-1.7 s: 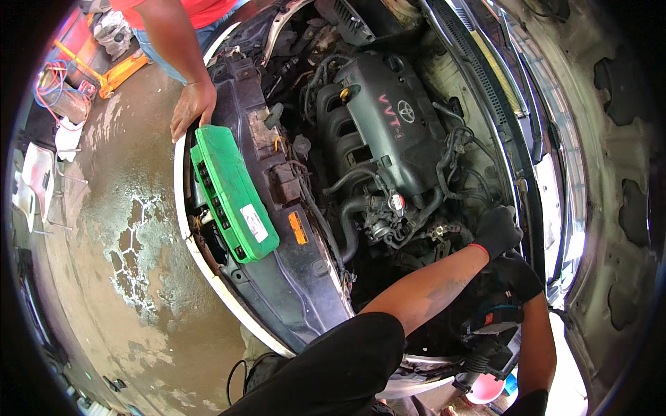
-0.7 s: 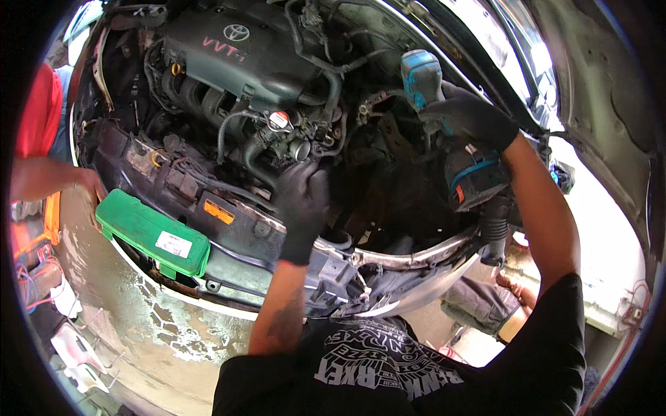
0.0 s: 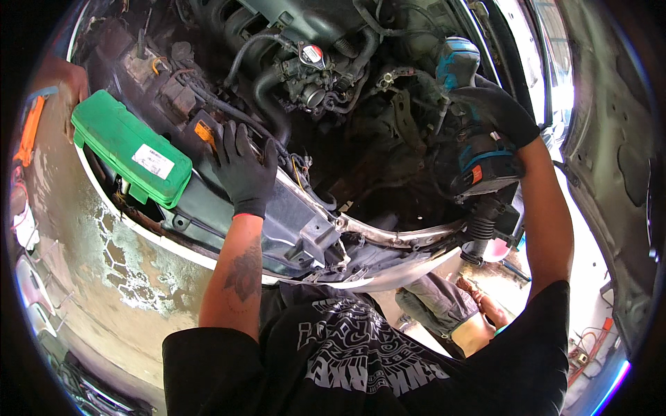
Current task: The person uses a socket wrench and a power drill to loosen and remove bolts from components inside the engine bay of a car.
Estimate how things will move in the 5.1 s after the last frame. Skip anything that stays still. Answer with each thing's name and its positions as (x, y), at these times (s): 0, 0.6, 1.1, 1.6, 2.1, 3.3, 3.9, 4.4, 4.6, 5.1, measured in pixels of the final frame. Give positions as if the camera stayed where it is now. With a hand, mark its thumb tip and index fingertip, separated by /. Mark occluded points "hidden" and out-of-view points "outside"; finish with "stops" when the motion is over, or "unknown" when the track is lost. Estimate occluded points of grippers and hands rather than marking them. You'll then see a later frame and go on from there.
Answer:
teal and black cordless impact wrench with socket extension: (468, 109) (467, 100) (466, 93) (462, 92) (465, 90) (466, 90) (466, 89) (462, 83) (468, 84) (456, 87)
right hand: (461, 96)/(448, 84) (463, 90)/(452, 84) (463, 88)/(449, 80) (456, 82)/(443, 76) (461, 78)/(450, 77) (458, 67)/(451, 73) (459, 70)/(451, 72) (451, 63)/(446, 71) (454, 66)/(452, 74) (452, 74)/(442, 70)

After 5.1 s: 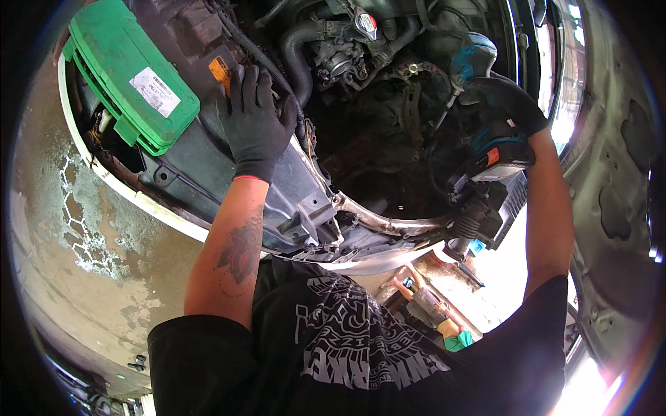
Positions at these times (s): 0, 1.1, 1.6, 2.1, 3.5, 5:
teal and black cordless impact wrench with socket extension: (481, 99) (492, 108) (482, 98) (526, 135) (446, 316) (444, 265)
left hand: (291, 97)/(267, 73) (435, 143)/(433, 133) (428, 144)/(424, 139) (415, 133)/(411, 132) (511, 30)/(520, 22) (265, 164)/(259, 136)
right hand: (483, 87)/(471, 80) (486, 118)/(476, 83) (479, 104)/(466, 79) (524, 179)/(519, 143) (439, 305)/(443, 301) (438, 258)/(446, 248)

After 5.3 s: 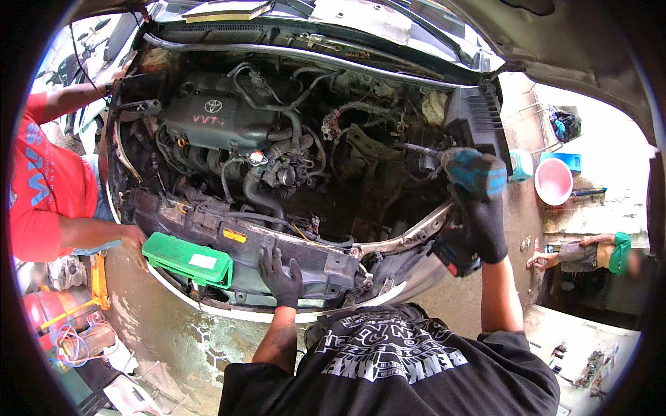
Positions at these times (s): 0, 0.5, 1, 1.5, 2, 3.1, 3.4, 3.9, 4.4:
teal and black cordless impact wrench with socket extension: (470, 192) (448, 144) (451, 130) (441, 111) (433, 123) (422, 128) (422, 122) (419, 127) (424, 128)
left hand: (292, 260)/(277, 249) (293, 264)/(279, 252) (292, 263)/(279, 251) (291, 269)/(278, 256) (291, 269)/(277, 256) (320, 212)/(303, 192) (360, 75)/(378, 48) (365, 79)/(382, 53) (365, 81)/(380, 52)
right hand: (457, 186)/(461, 168) (435, 137)/(434, 129) (436, 127)/(435, 115) (430, 112)/(429, 97) (418, 119)/(422, 110) (409, 121)/(421, 116) (408, 119)/(423, 113) (402, 124)/(421, 118) (411, 122)/(425, 116)

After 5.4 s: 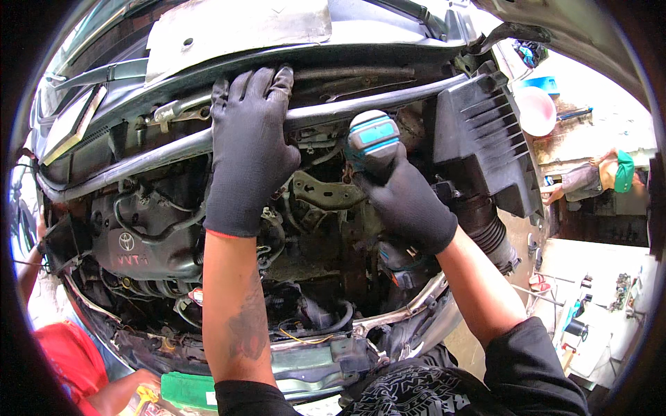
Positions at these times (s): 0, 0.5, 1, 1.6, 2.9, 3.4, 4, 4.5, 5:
teal and black cordless impact wrench with socket extension: (380, 172) (385, 183) (399, 172) (391, 180) (396, 171) (396, 174) (391, 178) (396, 168) (393, 171)
right hand: (364, 177)/(379, 152) (371, 192)/(386, 163) (378, 176)/(395, 148) (371, 189)/(383, 166) (372, 177)/(392, 148) (375, 182)/(387, 161) (374, 190)/(381, 167) (372, 186)/(387, 156) (369, 175)/(385, 152)

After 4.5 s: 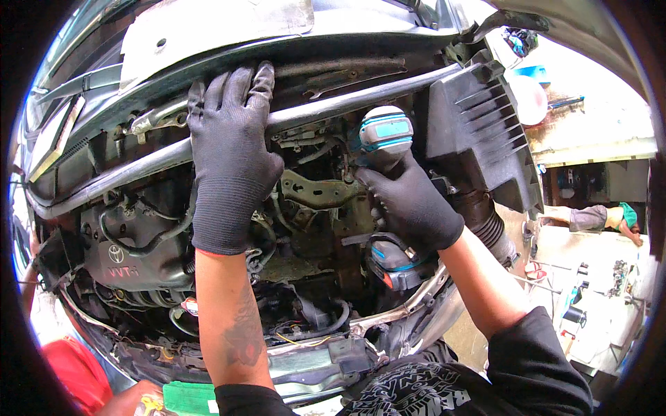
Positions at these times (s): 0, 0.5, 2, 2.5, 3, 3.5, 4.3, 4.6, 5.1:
teal and black cordless impact wrench with socket extension: (387, 164) (384, 167) (379, 172) (385, 164) (376, 176) (386, 173) (387, 179) (427, 183) (437, 251)
left hand: (257, 139)/(267, 66) (260, 139)/(266, 68) (260, 139)/(270, 64) (263, 139)/(270, 67) (329, 193)/(328, 172) (362, 194)/(348, 150) (354, 169)/(354, 144) (358, 164)/(360, 138) (364, 208)/(364, 203)
right hand: (363, 184)/(377, 151) (359, 173)/(375, 148) (352, 178)/(368, 149) (360, 172)/(370, 144) (351, 186)/(365, 148) (363, 181)/(373, 147) (366, 191)/(372, 139) (415, 198)/(413, 164) (432, 302)/(427, 253)

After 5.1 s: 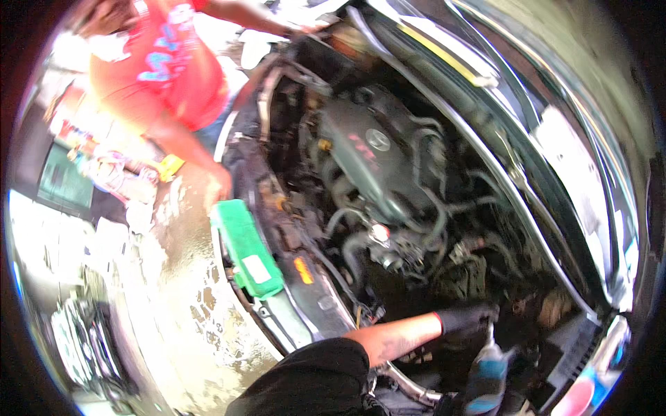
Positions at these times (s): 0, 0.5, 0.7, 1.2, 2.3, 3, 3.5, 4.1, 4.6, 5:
teal and black cordless impact wrench with socket extension: (484, 385) (444, 415) outside outside (354, 380) (335, 356) (328, 365) (333, 363) (328, 337) hidden
left hand: (489, 322)/(491, 321) (420, 356)/(429, 348) (386, 388)/(391, 379) (303, 400)/(287, 394) (286, 334)/(283, 328) (268, 310)/(270, 301) (271, 321)/(267, 301) (326, 375)/(334, 355) (327, 354)/(333, 334) (352, 361)/(358, 352)
right hand: (469, 398)/(496, 373) outside/(435, 397) outside outside (350, 376)/(350, 370) (331, 353)/(332, 347) (331, 370)/(330, 354) (405, 403)/(424, 392) (403, 392)/(420, 385) outside

